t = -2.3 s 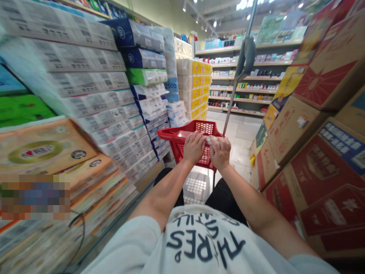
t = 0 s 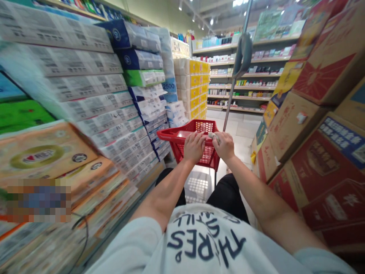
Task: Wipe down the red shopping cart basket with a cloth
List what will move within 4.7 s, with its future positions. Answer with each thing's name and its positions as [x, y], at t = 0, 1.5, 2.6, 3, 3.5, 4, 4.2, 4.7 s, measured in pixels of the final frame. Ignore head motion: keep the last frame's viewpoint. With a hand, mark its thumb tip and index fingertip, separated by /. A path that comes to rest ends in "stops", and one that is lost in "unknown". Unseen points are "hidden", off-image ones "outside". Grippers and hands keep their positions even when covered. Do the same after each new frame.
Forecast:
small white cloth: [212, 135] [212, 138] [213, 140] [215, 139] [216, 138] [219, 135] stops
right hand: [214, 139]/[213, 136] [216, 138]/[213, 138] [217, 138]/[215, 141] [219, 137]/[217, 139] [219, 139]/[217, 140] [225, 138]/[222, 136] [226, 137]/[223, 135] [222, 139]/[220, 135]

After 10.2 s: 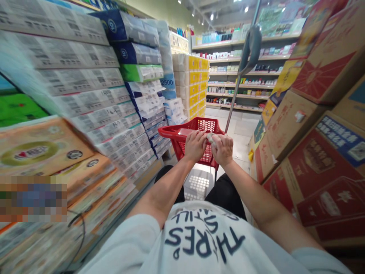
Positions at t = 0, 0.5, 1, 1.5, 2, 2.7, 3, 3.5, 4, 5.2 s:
small white cloth: [210, 139] [210, 137] [210, 136] [211, 139] [211, 137] [211, 140] [216, 135] [216, 136] [212, 138] [194, 139]
left hand: [206, 141]/[208, 135] [206, 140]/[208, 135] [206, 139]/[208, 134] [207, 140]/[209, 135] [206, 140]/[208, 135] [206, 141]/[208, 135] [206, 140]/[208, 136] [204, 140]/[206, 136] [201, 137]/[203, 134] [185, 139]/[188, 142]
right hand: [213, 144]/[212, 136] [212, 145]/[211, 136] [212, 144]/[211, 135] [213, 144]/[211, 137] [212, 143]/[211, 136] [212, 147]/[210, 139] [217, 140]/[215, 133] [220, 138]/[217, 135] [215, 144]/[215, 134] [197, 145]/[195, 136]

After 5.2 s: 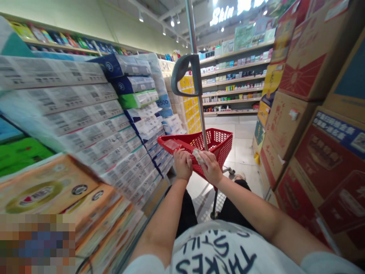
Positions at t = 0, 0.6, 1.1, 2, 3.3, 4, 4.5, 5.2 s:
small white cloth: [197, 155] [192, 153] [195, 154] [195, 158] [192, 155] [197, 150] [197, 129] [191, 145]
left hand: [188, 156]/[192, 158] [189, 155]/[192, 155] [188, 155]/[191, 156] [189, 156]/[192, 157] [186, 156]/[190, 158] [185, 154]/[189, 156] [195, 153]/[193, 158] [185, 153]/[185, 159]
right hand: [201, 160]/[197, 151] [197, 158]/[193, 151] [199, 160]/[195, 151] [195, 159]/[192, 154] [194, 160]/[189, 154] [201, 154]/[196, 149] [200, 135]/[195, 132] [194, 147]/[186, 147]

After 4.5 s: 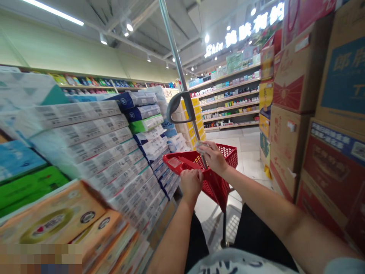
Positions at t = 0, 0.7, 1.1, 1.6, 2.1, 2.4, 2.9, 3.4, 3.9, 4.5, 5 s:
small white cloth: [200, 148] [195, 163] [190, 170] [191, 176] [191, 182] [192, 187] [191, 186] [195, 191] [200, 192] [194, 177] [195, 180]
left hand: [200, 170]/[199, 176] [191, 171]/[191, 178] [185, 170]/[184, 175] [184, 170]/[184, 175] [184, 172]/[184, 177] [184, 172]/[184, 177] stops
right hand: [203, 153]/[198, 150] [199, 165]/[191, 165] [194, 172]/[188, 173] [195, 181]/[189, 181] [195, 188]/[190, 188] [194, 193]/[191, 192] [194, 193]/[191, 192] [197, 196]/[193, 195] [202, 193]/[199, 196] [194, 174]/[190, 169] [196, 178]/[192, 172]

